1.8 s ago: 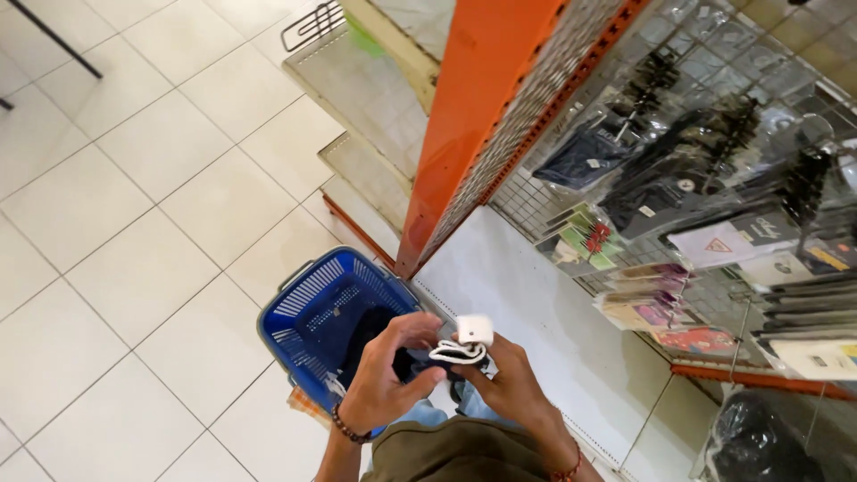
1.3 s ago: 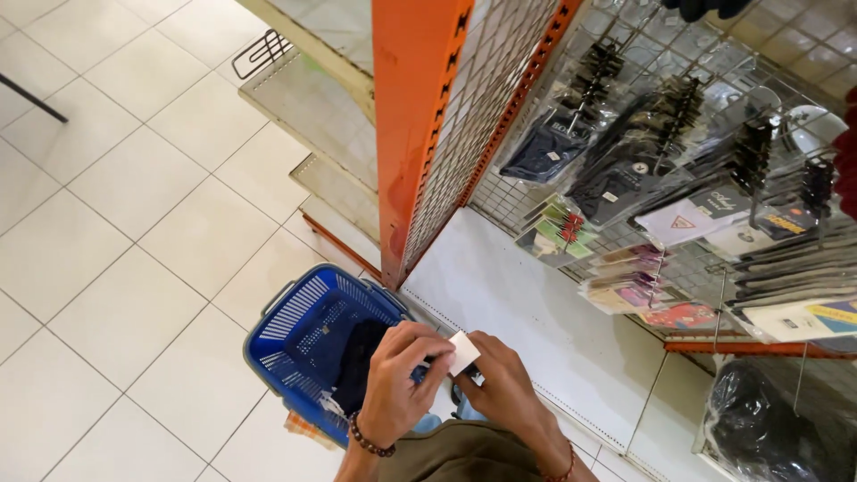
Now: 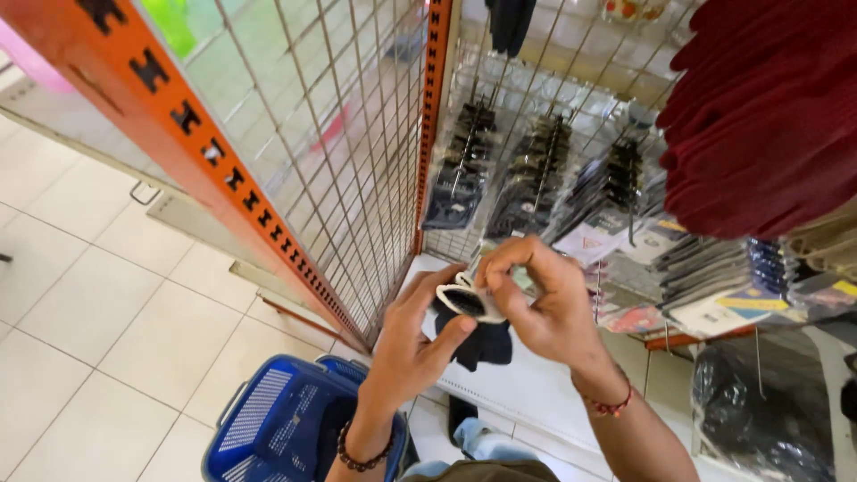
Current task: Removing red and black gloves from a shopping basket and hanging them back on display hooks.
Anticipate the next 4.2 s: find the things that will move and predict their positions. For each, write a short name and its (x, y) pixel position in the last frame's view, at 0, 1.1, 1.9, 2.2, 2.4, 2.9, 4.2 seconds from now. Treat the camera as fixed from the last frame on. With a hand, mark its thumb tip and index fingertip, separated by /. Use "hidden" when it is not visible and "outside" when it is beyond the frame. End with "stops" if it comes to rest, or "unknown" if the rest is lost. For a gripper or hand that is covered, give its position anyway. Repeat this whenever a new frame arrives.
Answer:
dark glove pair with white cuffs: (474, 328) outside outside outside outside outside hidden
left hand: (474, 315)/(458, 266) outside outside outside outside (506, 140)/(488, 99) (314, 451)/(310, 443)
right hand: (500, 279)/(495, 276) outside outside outside outside outside (463, 428)/(458, 394)

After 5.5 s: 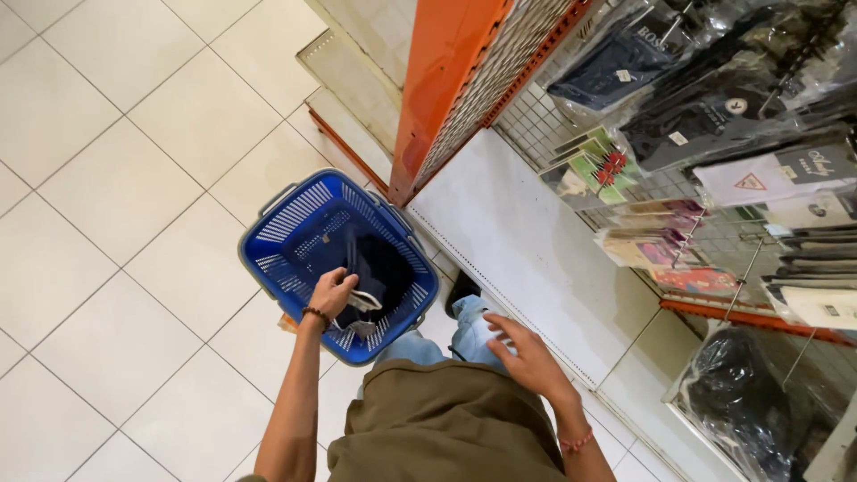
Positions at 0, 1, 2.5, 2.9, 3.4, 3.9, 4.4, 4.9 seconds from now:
dark glove pair with white cuffs: (359, 284) (453, 286) outside outside outside outside outside outside
left hand: (354, 278)/(348, 284) (448, 283)/(452, 292) outside outside outside outside (669, 215)/(680, 150) (438, 296)/(436, 287)
right hand: (490, 342)/(486, 316) (504, 306)/(509, 304) unknown

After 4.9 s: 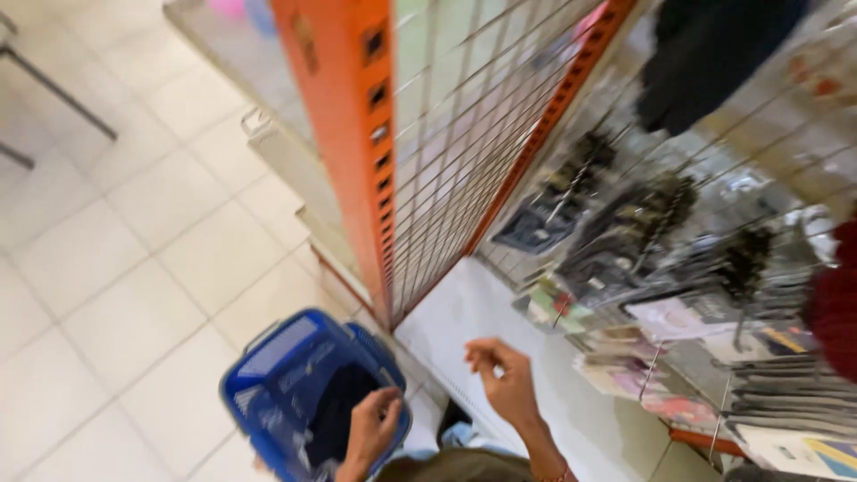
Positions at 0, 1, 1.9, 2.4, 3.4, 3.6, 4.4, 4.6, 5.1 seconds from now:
dark glove pair with white cuffs: hidden hidden (342, 432) (364, 395) (417, 390) (445, 385) (715, 284) (756, 260) (736, 274)
left hand: (397, 403)/(396, 393) (317, 443)/(311, 417) (350, 426)/(336, 421) (361, 395)/(376, 393) (418, 393)/(438, 391) (442, 385)/(468, 386) (630, 306)/(598, 261) (780, 193)/(772, 123) outside/(826, 144)
right hand: (479, 357)/(468, 350) (421, 465)/(413, 451) (414, 470)/(407, 451) (395, 450)/(392, 432) (468, 416)/(472, 411) (495, 398)/(502, 396) outside outside outside

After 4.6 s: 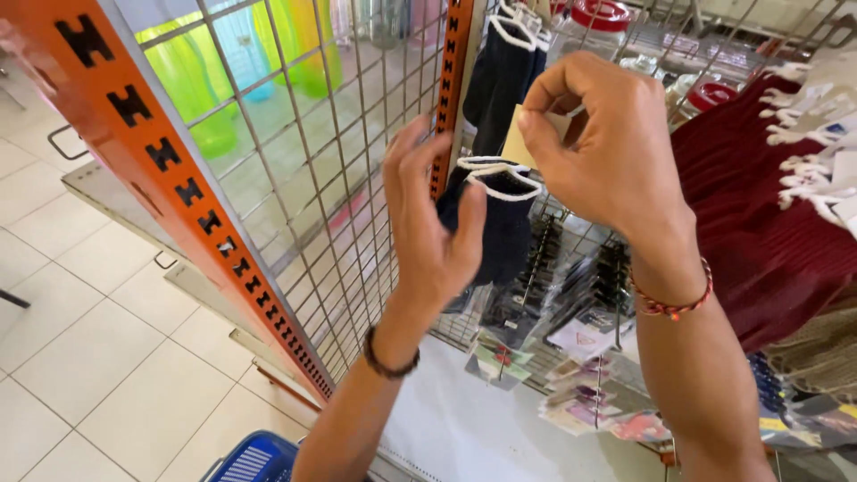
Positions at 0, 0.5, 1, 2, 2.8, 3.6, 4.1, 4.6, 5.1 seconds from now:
dark glove pair with white cuffs: (493, 228) (488, 242) (472, 243) (479, 238) (481, 191) (466, 132) (492, 110) (486, 117) (486, 117)
left hand: (476, 180)/(443, 140) (518, 129)/(500, 144) (510, 114)/(492, 114) (491, 108)/(492, 118) (439, 85)/(432, 57) (470, 20)/outside (474, 27)/outside (443, 277)/(443, 264) (356, 465)/(358, 459)
right hand: (526, 115)/(539, 111) (534, 130)/(530, 109) (511, 149)/(501, 129) (503, 137)/(509, 131) (509, 25)/(507, 29) outside outside (528, 71)/(532, 57) (400, 394)/(391, 388)

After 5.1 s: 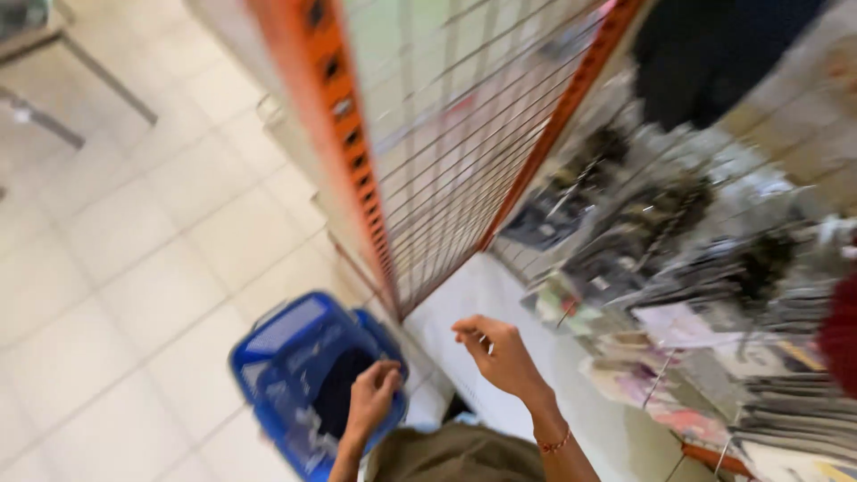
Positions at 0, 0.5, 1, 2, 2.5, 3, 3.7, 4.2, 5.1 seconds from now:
dark glove pair with white cuffs: hidden hidden hidden (344, 390) (366, 371) (424, 383) (505, 375) (600, 267) (709, 115)
left hand: (393, 374)/(395, 369) (287, 387)/(287, 387) (343, 424)/(335, 417) (341, 385)/(353, 390) (362, 375)/(379, 373) (399, 392)/(417, 378) (499, 361)/(471, 276) (612, 266)/(610, 233) (765, 10)/(764, 9)
right hand: (464, 337)/(456, 327) (416, 409)/(410, 398) (412, 457)/(406, 445) (384, 444)/(381, 428) (395, 398)/(400, 397) (443, 377)/(448, 377) (559, 358)/(557, 353) (735, 230)/(737, 233) outside

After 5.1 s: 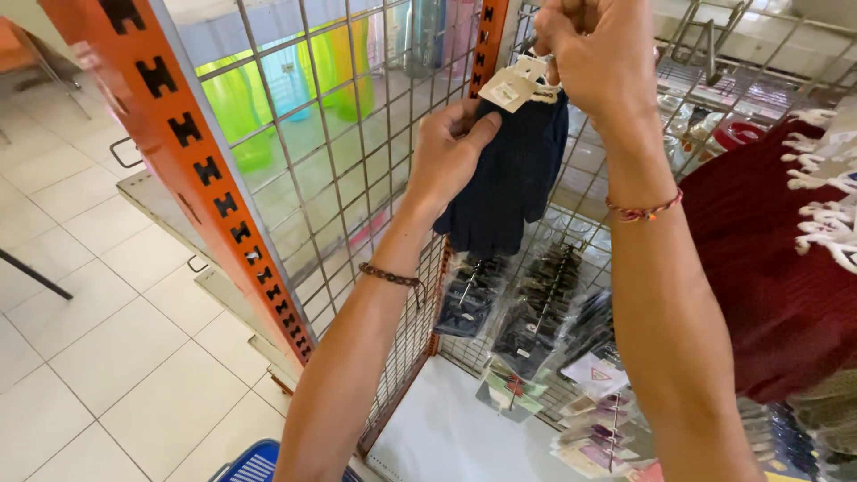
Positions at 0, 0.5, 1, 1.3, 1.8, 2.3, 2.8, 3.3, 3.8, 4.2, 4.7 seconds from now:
dark glove pair with white cuffs: (493, 181) (505, 145) (518, 134) (501, 142) (501, 142) hidden hidden hidden hidden hidden hidden
left hand: (496, 117)/(499, 116) (499, 89)/(498, 98) (494, 90)/(485, 98) (448, 221)/(424, 192) outside outside outside outside outside outside outside
right hand: (540, 13)/(544, 26) (582, 22)/(576, 15) (531, 231)/(524, 226) (493, 349)/(487, 345) (396, 480)/(393, 478) outside outside outside outside outside outside

